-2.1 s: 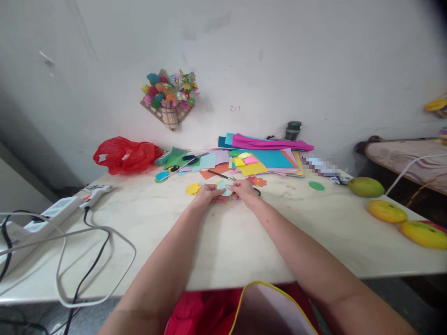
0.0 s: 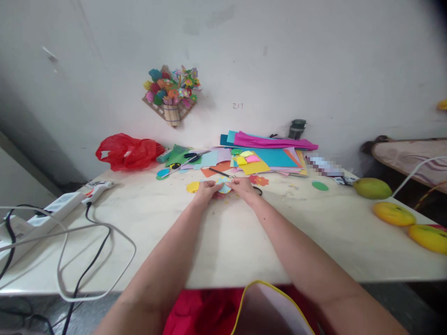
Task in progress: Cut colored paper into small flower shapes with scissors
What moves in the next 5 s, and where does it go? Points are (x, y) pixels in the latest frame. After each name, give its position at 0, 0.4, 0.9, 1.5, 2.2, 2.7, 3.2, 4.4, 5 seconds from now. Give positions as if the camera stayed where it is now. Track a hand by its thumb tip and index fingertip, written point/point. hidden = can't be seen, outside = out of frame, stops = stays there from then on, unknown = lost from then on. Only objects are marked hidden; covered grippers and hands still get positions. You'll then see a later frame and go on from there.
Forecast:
light blue paper cutout: (224, 188) (223, 185) (224, 187) (224, 186) (225, 189) (224, 189) (224, 189) (223, 185) (216, 179)
black-handled scissors: (258, 191) (258, 191) (258, 191) (258, 191) (258, 191) (258, 191) (258, 191) (258, 191) (244, 185)
left hand: (226, 184)/(222, 188) (218, 175)/(221, 184) (224, 186)/(221, 188) (224, 185)/(221, 188) (226, 185)/(222, 189) (225, 186)/(221, 189) (223, 181)/(223, 187) (224, 184)/(221, 187) (217, 179)/(215, 181)
right hand: (225, 183)/(231, 189) (226, 182)/(231, 187) (225, 182)/(231, 188) (229, 173)/(228, 183) (225, 183)/(229, 187) (225, 184)/(230, 188) (226, 184)/(231, 188) (245, 176)/(245, 179) (251, 189)/(246, 184)

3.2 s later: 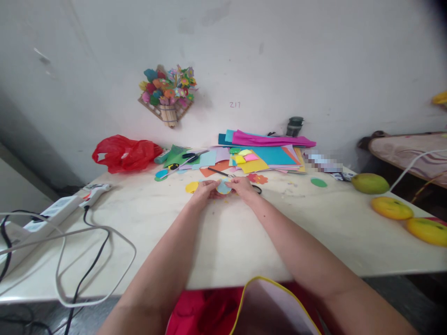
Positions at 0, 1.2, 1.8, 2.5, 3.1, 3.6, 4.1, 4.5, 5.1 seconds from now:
light blue paper cutout: (223, 188) (222, 184) (215, 178) (213, 179) (212, 178) (212, 174) (215, 176) stops
black-handled scissors: (256, 189) (256, 189) (243, 184) (234, 183) stops
left hand: (222, 180)/(222, 186) (223, 183)/(220, 186) (216, 179)/(214, 181) (215, 178)/(212, 180) (213, 177)/(211, 179) (214, 175)/(213, 176) (216, 176)/(214, 177) stops
right hand: (225, 183)/(230, 187) (244, 175)/(244, 177) (250, 188)/(245, 183) (231, 186)/(234, 189) (233, 183)/(234, 187) (232, 183)/(234, 188) (231, 186)/(233, 190) (228, 187)/(235, 191) (230, 184)/(232, 190)

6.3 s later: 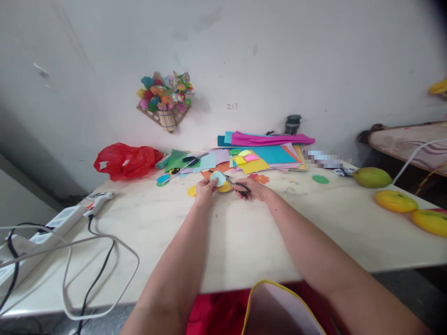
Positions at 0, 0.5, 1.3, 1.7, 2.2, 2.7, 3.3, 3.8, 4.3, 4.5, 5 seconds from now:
black-handled scissors: (236, 184) (236, 185) (236, 186) (236, 185) (236, 185) (235, 184) (235, 184) (235, 182) (242, 176) (238, 180) (230, 185)
right hand: (231, 186)/(233, 191) (232, 186)/(234, 192) (232, 188)/(236, 192) (231, 190)/(235, 192) (232, 189)/(235, 192) (230, 189)/(235, 192) (230, 186)/(233, 190) (231, 184)/(232, 189) (237, 180)/(237, 179) (234, 181)/(238, 187) (225, 188)/(228, 193)

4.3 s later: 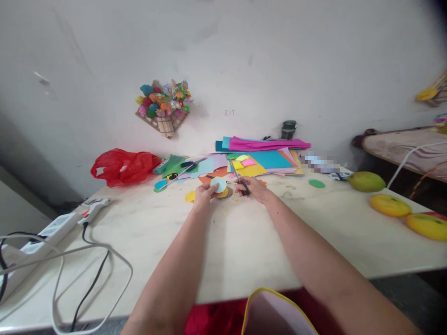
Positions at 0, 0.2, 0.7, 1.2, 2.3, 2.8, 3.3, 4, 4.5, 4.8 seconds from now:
light blue paper cutout: (219, 185) (215, 181) (210, 180) (208, 179) (208, 180) (208, 180) (209, 181) (205, 179) (210, 184) (214, 188)
black-handled scissors: (240, 181) (236, 185) (228, 190) (224, 192) (222, 192) (222, 192) (223, 193) (229, 191) (236, 193) (237, 196)
left hand: (221, 184)/(218, 186) (217, 181)/(215, 182) (210, 180)/(208, 181) (209, 181)/(206, 183) (209, 182)/(207, 183) (209, 182)/(207, 183) (209, 182)/(206, 183) (206, 181)/(204, 181) (212, 184)/(210, 185) (214, 188)/(213, 188)
right hand: (235, 185)/(235, 184) (232, 186)/(236, 192) (223, 193)/(226, 198) (216, 193)/(220, 198) (215, 193)/(220, 198) (214, 195)/(220, 198) (215, 195)/(220, 198) (224, 195)/(229, 199) (235, 200)/(238, 202) (237, 203)/(238, 204)

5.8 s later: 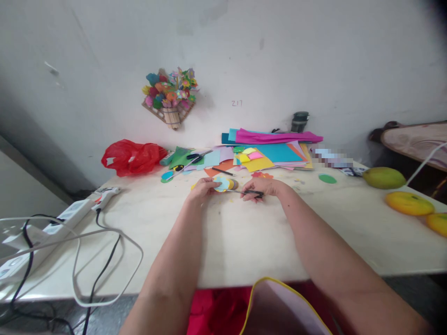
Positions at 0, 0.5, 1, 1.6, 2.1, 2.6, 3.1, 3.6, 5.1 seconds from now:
light blue paper cutout: (221, 183) (221, 183) (221, 183) (221, 182) (221, 183) (215, 176) (214, 173) (219, 175) (221, 174)
black-handled scissors: (242, 193) (242, 192) (242, 191) (242, 192) (242, 192) (242, 192) (243, 179) (240, 182) (239, 180)
left hand: (222, 184)/(221, 183) (221, 183)/(220, 183) (221, 183)/(219, 184) (221, 183)/(220, 183) (222, 183)/(220, 183) (215, 176)/(214, 176) (215, 173)/(215, 173) (220, 174)/(218, 175) (221, 174)/(220, 174)
right hand: (242, 201)/(242, 200) (242, 200)/(243, 200) (242, 199)/(242, 200) (242, 199)/(242, 199) (241, 199)/(241, 198) (243, 200)/(244, 199) (238, 183)/(245, 187) (237, 184)/(238, 190) (233, 184)/(238, 189)

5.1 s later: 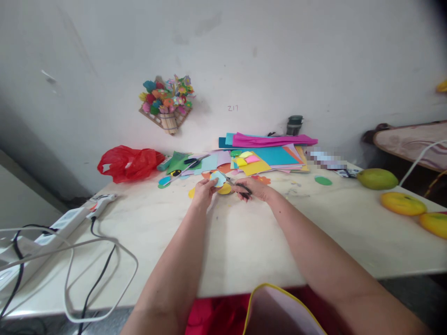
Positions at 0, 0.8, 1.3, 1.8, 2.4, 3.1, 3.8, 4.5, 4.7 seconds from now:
light blue paper cutout: (219, 179) (217, 179) (226, 186) (231, 192) (225, 184) (212, 179) (218, 186) stops
black-handled scissors: (237, 184) (237, 184) (242, 173) (235, 176) (235, 171) (242, 182) (244, 193) stops
left hand: (219, 179)/(217, 178) (217, 178)/(217, 178) (227, 186)/(226, 187) (232, 192)/(231, 193) (226, 184)/(225, 184) (213, 179)/(211, 178) (218, 186)/(217, 184) stops
right hand: (230, 188)/(236, 193) (231, 188)/(235, 192) (238, 184)/(239, 176) (234, 188)/(232, 180) (228, 181)/(232, 175) (239, 188)/(245, 190) (244, 201)/(246, 201) (241, 204)/(242, 203) (241, 204)/(242, 202)

